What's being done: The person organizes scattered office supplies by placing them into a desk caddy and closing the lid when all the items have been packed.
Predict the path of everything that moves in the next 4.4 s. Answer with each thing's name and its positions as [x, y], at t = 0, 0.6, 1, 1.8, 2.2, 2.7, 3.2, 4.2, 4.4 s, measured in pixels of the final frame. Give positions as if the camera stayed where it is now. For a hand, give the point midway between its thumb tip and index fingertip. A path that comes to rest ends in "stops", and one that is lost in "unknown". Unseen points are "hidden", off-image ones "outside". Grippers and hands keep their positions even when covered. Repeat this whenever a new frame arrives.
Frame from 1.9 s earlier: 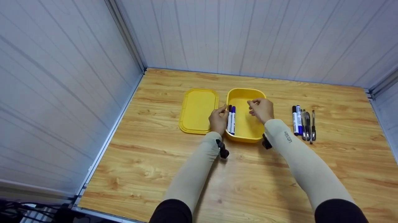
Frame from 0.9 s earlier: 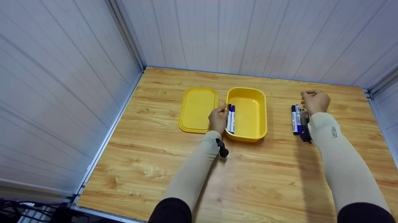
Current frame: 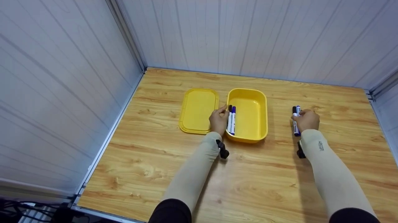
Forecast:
white marker with black cap: [295, 121] [295, 121] [295, 121] [294, 121] [295, 119] [297, 117] [299, 113] [304, 106] [306, 107]
right hand: [293, 114] [292, 118] [292, 118] [289, 119] [292, 115] [293, 113] [295, 109] [299, 102] [300, 102]

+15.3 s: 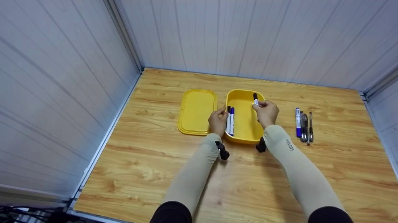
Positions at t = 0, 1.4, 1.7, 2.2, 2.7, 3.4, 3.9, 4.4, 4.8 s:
white marker with black cap: [257, 107] [248, 108] [246, 107] [244, 108] [243, 109] [242, 112] [241, 112] [240, 113] [239, 115]
right hand: [253, 103] [244, 103] [242, 102] [240, 103] [238, 105] [238, 107] [238, 108] stops

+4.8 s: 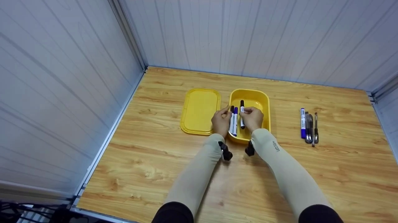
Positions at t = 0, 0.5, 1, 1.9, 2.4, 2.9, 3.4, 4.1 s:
right hand: [239, 110] [238, 112] [238, 113] [237, 115] [238, 113] [244, 109] [251, 103] [263, 102]

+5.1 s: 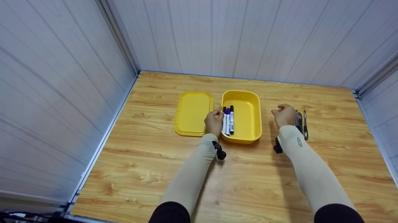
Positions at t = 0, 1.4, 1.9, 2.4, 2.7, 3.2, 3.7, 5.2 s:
white marker with blue cap: hidden [293, 121] [293, 120] [293, 121] [293, 119] [295, 115] [294, 114] [286, 111]
right hand: [273, 107] [290, 119] [289, 120] [288, 119] [288, 117] [290, 112] [288, 112] [280, 108]

